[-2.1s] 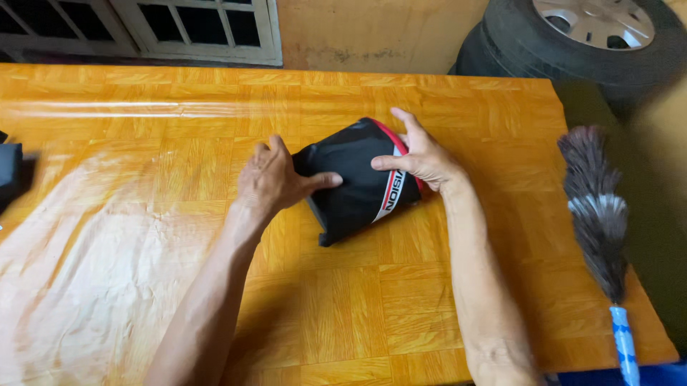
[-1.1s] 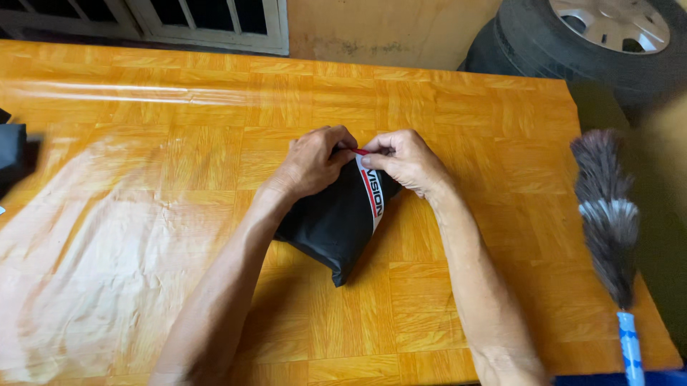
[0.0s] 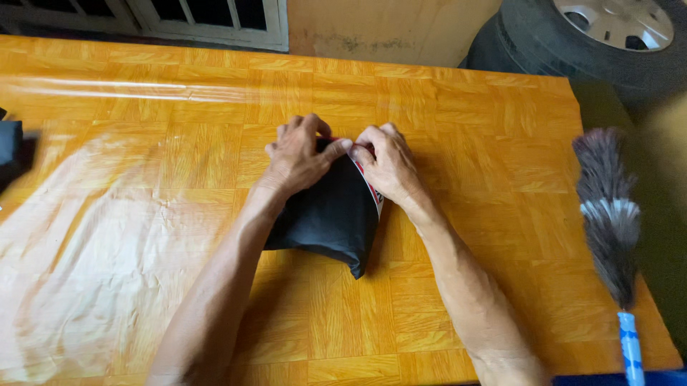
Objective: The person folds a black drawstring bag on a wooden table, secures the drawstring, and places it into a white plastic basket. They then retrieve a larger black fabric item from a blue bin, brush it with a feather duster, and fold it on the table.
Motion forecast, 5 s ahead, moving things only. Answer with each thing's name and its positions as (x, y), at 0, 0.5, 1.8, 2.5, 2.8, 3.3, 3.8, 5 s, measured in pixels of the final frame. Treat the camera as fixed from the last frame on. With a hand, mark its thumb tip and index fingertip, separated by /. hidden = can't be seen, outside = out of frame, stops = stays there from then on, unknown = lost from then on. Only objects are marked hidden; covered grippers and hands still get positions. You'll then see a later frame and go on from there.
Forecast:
black VISION pouch with red zipper: (327, 209) (346, 167) (364, 178) (366, 189) (364, 192) (375, 184) (371, 186) (345, 182)
left hand: (349, 142)/(328, 136) (340, 153)/(307, 84) (344, 144)/(351, 132) (349, 154)/(334, 159) (347, 153)/(342, 140) (352, 150)/(354, 136) (350, 139)/(356, 135) (328, 113)/(328, 131)
right hand: (354, 149)/(357, 146) (368, 139)/(419, 76) (376, 206)/(383, 137) (326, 121)/(302, 144) (309, 149)/(314, 141) (310, 131)/(321, 132) (333, 121)/(330, 127) (342, 207)/(382, 143)

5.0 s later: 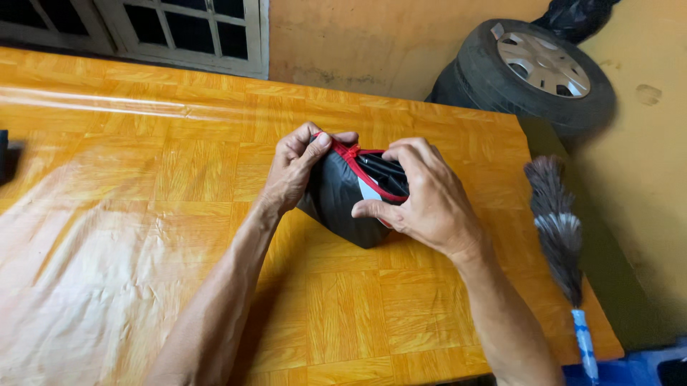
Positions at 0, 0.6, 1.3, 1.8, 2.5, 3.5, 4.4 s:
left hand: (339, 131)/(337, 147) (355, 184)/(348, 146) (355, 178)/(347, 144) (358, 174)/(347, 143) (355, 176)/(348, 137) (352, 161)/(338, 152) (360, 196)/(357, 166)
right hand: (351, 212)/(384, 158) (361, 187)/(364, 170) (370, 172)/(363, 166) (374, 166)/(368, 152) (368, 173)/(357, 168) (352, 152)/(362, 159) (361, 205)/(385, 170)

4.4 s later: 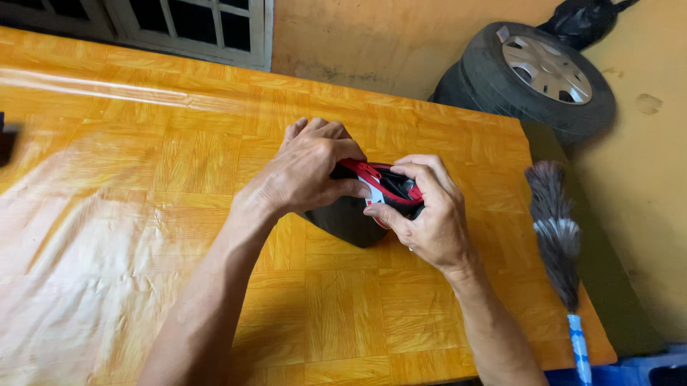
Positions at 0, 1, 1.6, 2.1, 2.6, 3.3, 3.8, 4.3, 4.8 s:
black VISION pouch with red zipper: (356, 202) (354, 202) (353, 205) (350, 207) (352, 205) (351, 202) (348, 205) (335, 215) (330, 222)
left hand: (365, 195)/(362, 164) (374, 188)/(374, 171) (373, 188)/(375, 174) (370, 189)/(370, 175) (369, 191)/(367, 179) (364, 194)/(361, 170) (365, 183)/(361, 180) (340, 150)/(325, 156) (351, 181)/(344, 179)
right hand: (367, 205)/(393, 170) (379, 183)/(372, 172) (376, 184)/(373, 171) (367, 177)/(356, 168) (360, 169)/(350, 173) (383, 176)/(373, 179) (405, 184)/(397, 191) (419, 164)/(440, 124) (331, 195)/(346, 160)

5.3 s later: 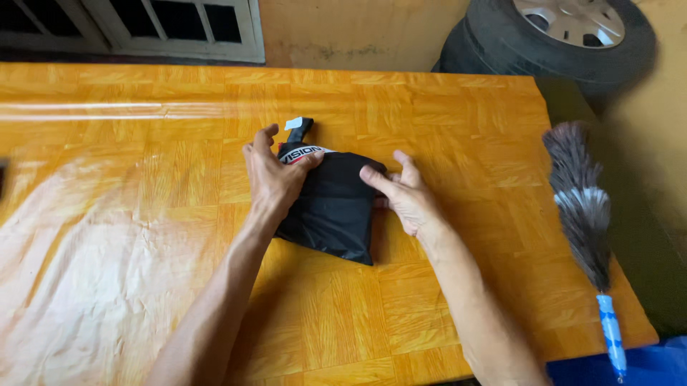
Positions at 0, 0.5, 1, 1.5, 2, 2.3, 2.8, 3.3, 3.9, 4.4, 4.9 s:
black VISION pouch with red zipper: (327, 204) (349, 181) (357, 196) (359, 175) (351, 174) (350, 176) (359, 182) (358, 187) (346, 179) stops
left hand: (322, 156)/(274, 130) (345, 154)/(320, 142) (354, 160)/(348, 155) (359, 169)/(359, 130) (349, 179)/(341, 139) (343, 154)/(311, 140) (364, 155)/(334, 157) (354, 162)/(266, 126) (362, 172)/(336, 144) (363, 193)/(337, 151) (367, 194)/(345, 145)
right hand: (359, 168)/(396, 153) (383, 141)/(380, 152) (395, 143)/(386, 167) (362, 157)/(367, 129) (341, 184)/(356, 139) (336, 233)/(345, 150) (387, 140)/(391, 143) (397, 140)/(442, 114) (359, 166)/(363, 135) (331, 155)/(345, 158) (361, 154)/(348, 134)

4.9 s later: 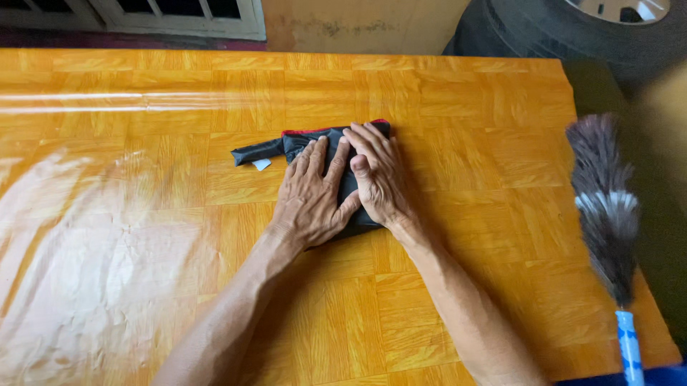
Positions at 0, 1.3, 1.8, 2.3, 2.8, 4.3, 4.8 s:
black VISION pouch with red zipper: (338, 178) (332, 183) (324, 188) (325, 181) (330, 178) (332, 173) (326, 178)
left hand: (364, 197)/(341, 142) (308, 145)/(287, 161) (327, 165)/(273, 121) (319, 155)/(231, 121) (343, 176)/(325, 115) (318, 145)/(297, 154) (327, 173)/(311, 133)
right hand: (357, 156)/(345, 130) (351, 129)/(354, 150) (328, 161)/(340, 133) (325, 156)/(369, 131) (339, 158)/(336, 152) (339, 145)/(341, 150) (304, 172)/(325, 132)

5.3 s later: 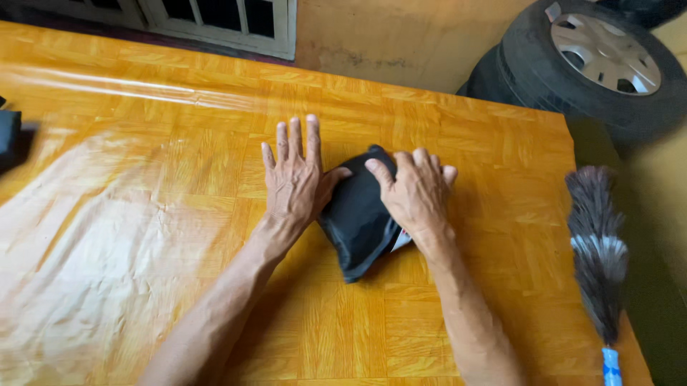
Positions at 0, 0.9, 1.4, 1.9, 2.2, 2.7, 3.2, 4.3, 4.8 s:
black VISION pouch with red zipper: (367, 212) (364, 208) (353, 180) (373, 149) (356, 159) (337, 184) outside outside outside
left hand: (345, 171)/(312, 118) (360, 174)/(303, 130) (323, 152)/(269, 139) (329, 172)/(311, 178) (349, 160)/(335, 163) (305, 228)/(280, 178) outside outside outside
right hand: (368, 165)/(395, 159) (364, 169)/(362, 184) (383, 165)/(385, 171) (411, 146)/(394, 147) (459, 140)/(411, 152) (369, 163)/(361, 156) (37, 348)/(44, 295) outside outside

